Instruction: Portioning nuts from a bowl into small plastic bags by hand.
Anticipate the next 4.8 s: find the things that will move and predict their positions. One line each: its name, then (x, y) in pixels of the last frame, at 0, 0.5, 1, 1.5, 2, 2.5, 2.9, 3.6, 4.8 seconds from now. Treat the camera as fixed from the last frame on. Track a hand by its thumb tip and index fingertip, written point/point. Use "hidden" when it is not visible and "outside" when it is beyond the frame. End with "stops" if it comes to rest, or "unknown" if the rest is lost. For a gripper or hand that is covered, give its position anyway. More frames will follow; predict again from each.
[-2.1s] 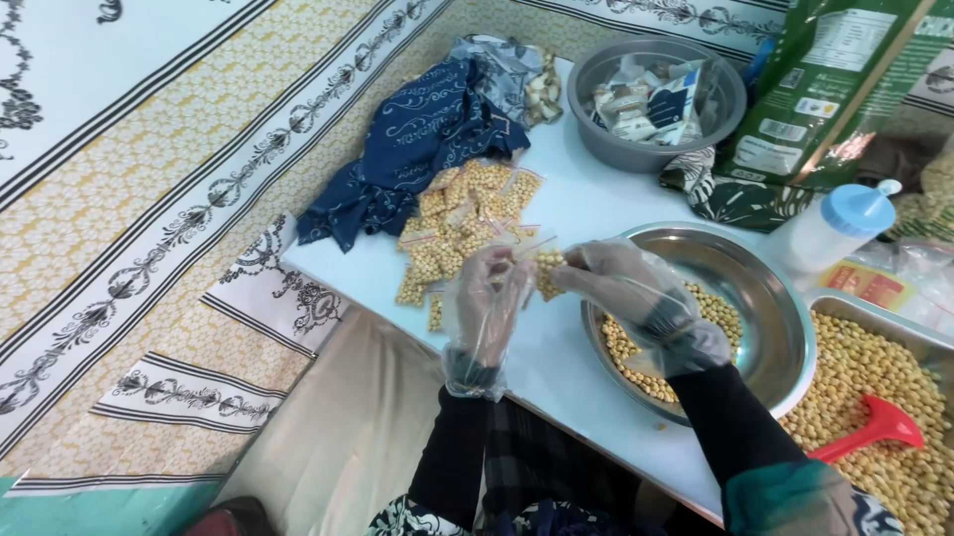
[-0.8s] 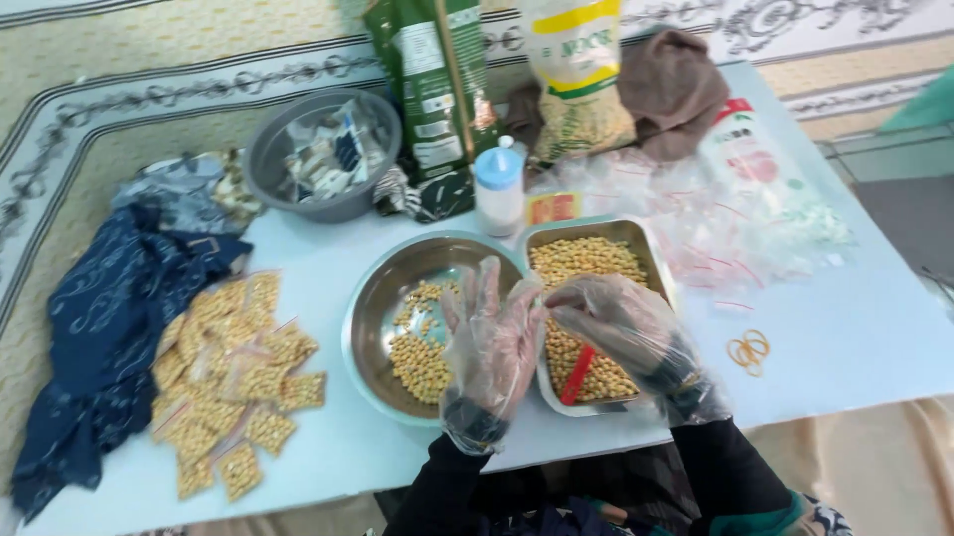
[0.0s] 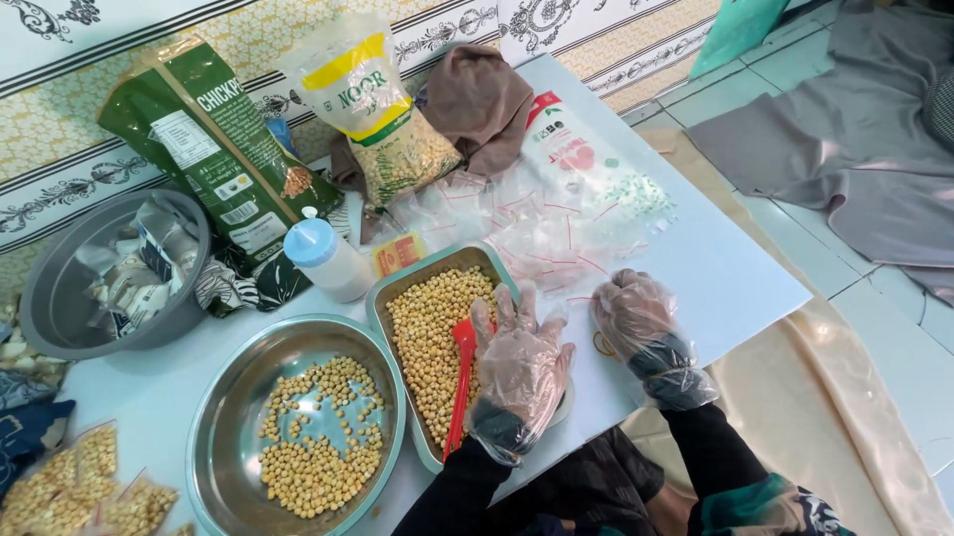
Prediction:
small clear zip bag with red seal: (593, 299) (499, 335) (363, 411) (337, 438) (323, 453) (325, 441) (331, 439) (326, 459) (217, 503)
left hand: (575, 351)/(562, 323) (521, 366)/(475, 308) (405, 411)/(349, 379) (365, 432)/(320, 418) (329, 461)/(319, 460) (326, 451)/(336, 460) (371, 443)/(311, 418) (358, 441)/(309, 425) (263, 486)/(208, 470)
right hand: (588, 305)/(594, 303) (509, 350)/(515, 352) (367, 422)/(379, 422) (330, 434)/(342, 436) (323, 461)/(336, 452) (332, 450)/(333, 427) (337, 438)/(334, 422) (320, 479)/(329, 444) (327, 507)/(337, 471)

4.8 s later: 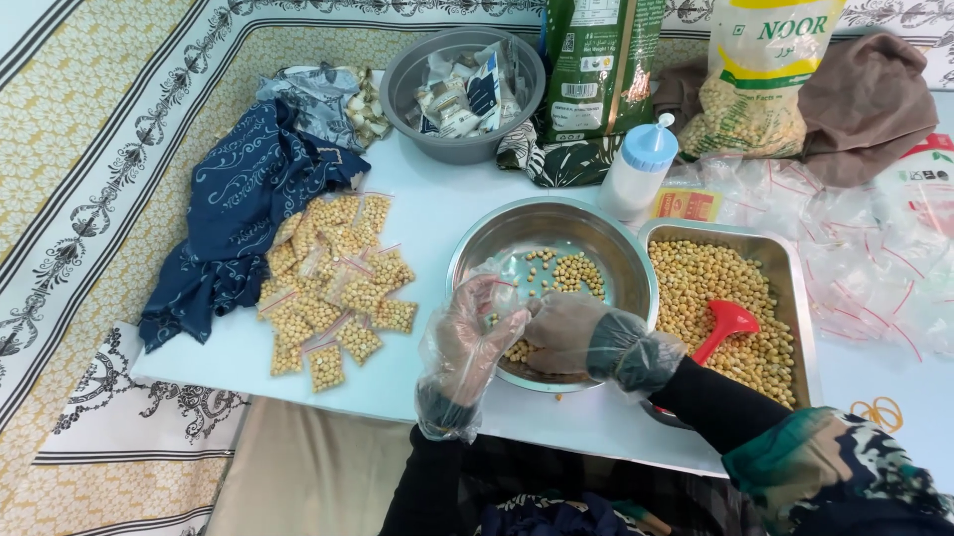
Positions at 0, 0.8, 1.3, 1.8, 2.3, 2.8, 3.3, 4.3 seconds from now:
small clear zip bag with red seal: (499, 302) (553, 311) (552, 311) (551, 315) (555, 314) stops
left hand: (540, 314)/(504, 274) (566, 335)/(552, 290) (570, 324)/(552, 285) (572, 331)/(557, 297) (567, 314)/(550, 295) (574, 319)/(561, 302) (580, 336)/(540, 290) (587, 328)/(566, 298)
right hand: (527, 366)/(542, 344) (581, 303)/(583, 298) (573, 297)/(582, 296) (563, 346)/(556, 299) (570, 308)/(587, 299) (565, 331)/(584, 307) (575, 328)/(583, 316) (586, 296)/(576, 268)

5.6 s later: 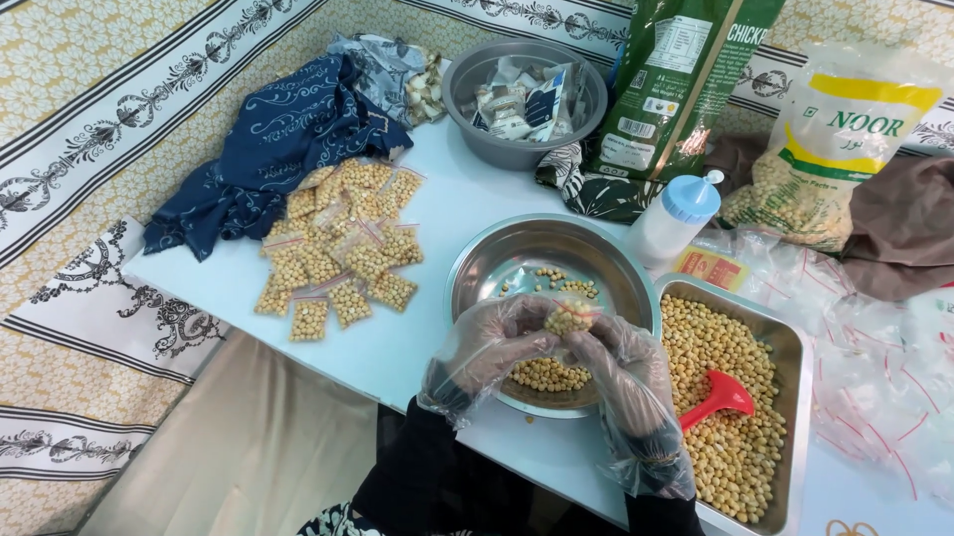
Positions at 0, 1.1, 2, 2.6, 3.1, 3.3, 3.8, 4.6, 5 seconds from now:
left hand: (557, 343)/(563, 312) (559, 326)/(559, 317) (562, 329)/(562, 321) (559, 333)/(560, 324) (561, 344)/(566, 335) stops
right hand: (569, 336)/(564, 322) (563, 332)/(556, 326) (556, 340)/(555, 336) stops

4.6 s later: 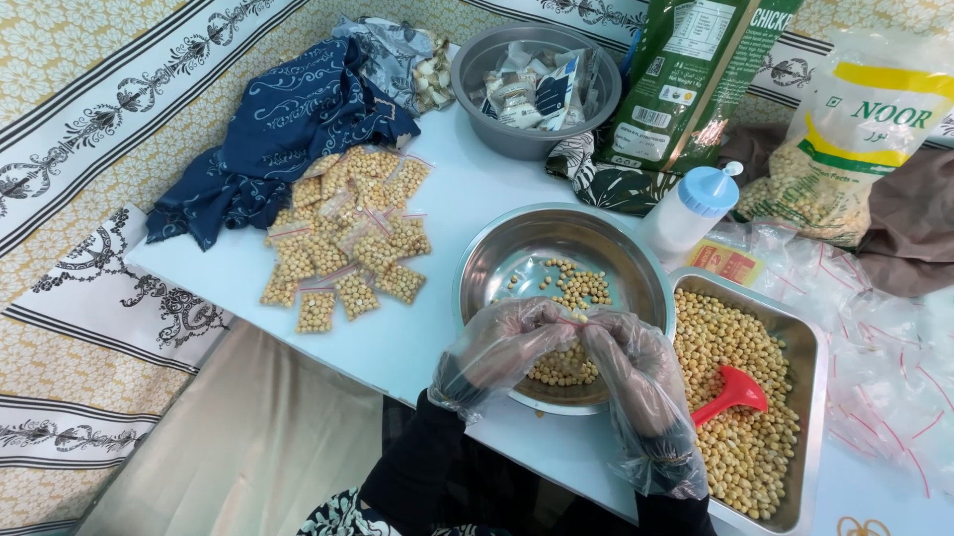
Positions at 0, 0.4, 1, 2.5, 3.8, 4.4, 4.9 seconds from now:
left hand: (571, 328)/(570, 335) (571, 326)/(573, 332) (570, 322)/(569, 323) (589, 341)/(585, 313) (583, 318)/(566, 334) (573, 330)/(564, 332) (582, 327)/(563, 335)
right hand: (588, 328)/(577, 341) (585, 330)/(574, 334) (581, 327)/(575, 335) (568, 326)/(568, 324) (561, 339)/(560, 331) (559, 348)/(563, 336) (570, 337)/(570, 334)

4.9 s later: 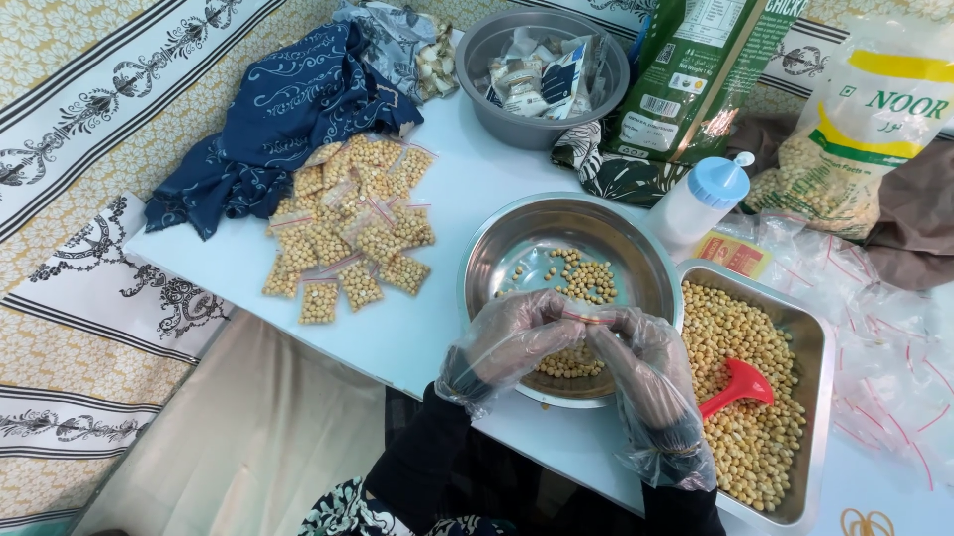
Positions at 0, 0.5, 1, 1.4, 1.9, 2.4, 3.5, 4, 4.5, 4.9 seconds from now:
left hand: (589, 320)/(569, 328) (584, 311)/(572, 329) (576, 306)/(573, 323) (581, 311)/(571, 326) (582, 310)/(576, 317) (586, 312)/(583, 311) (585, 320)/(584, 315) (608, 335)/(606, 317) (598, 339)/(592, 324) (596, 348)/(587, 342)
right hand: (575, 330)/(575, 327) (576, 325)/(580, 330) (570, 336)/(571, 331) (596, 319)/(586, 316) (602, 312)/(596, 318) (609, 317)/(601, 325) (595, 325)/(592, 327) (612, 316)/(606, 328) (571, 336)/(580, 307) (583, 326)/(590, 304)

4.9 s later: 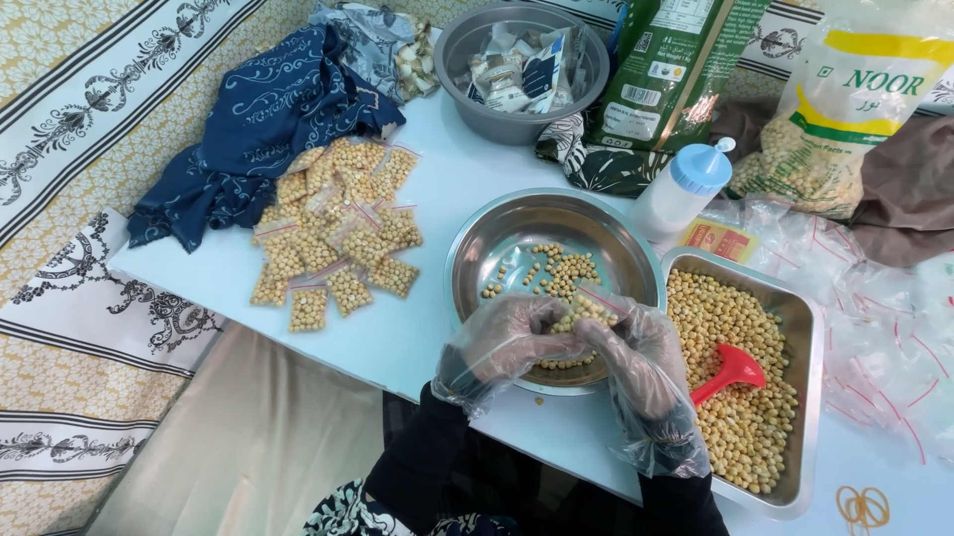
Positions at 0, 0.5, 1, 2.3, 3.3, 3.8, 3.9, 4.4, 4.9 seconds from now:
small clear zip bag with red seal: (586, 313) (597, 313) (594, 313) (583, 291) (543, 279) (474, 277) (442, 262) (328, 225) hidden
left hand: (581, 341)/(573, 335) (588, 328)/(582, 328) (591, 328)/(586, 332) (577, 298)/(574, 302) (544, 303)/(553, 256) (481, 298)/(477, 298) (456, 287)/(453, 282) (344, 268)/(329, 244) (382, 260)/(366, 241)
right hand: (567, 319)/(574, 297) (566, 311)/(568, 301) (573, 303)/(567, 297) (551, 320)/(555, 326) (566, 294)/(578, 278) (464, 281)/(471, 274) (436, 274)/(447, 268) (333, 226)/(348, 221) (411, 209)/(410, 195)

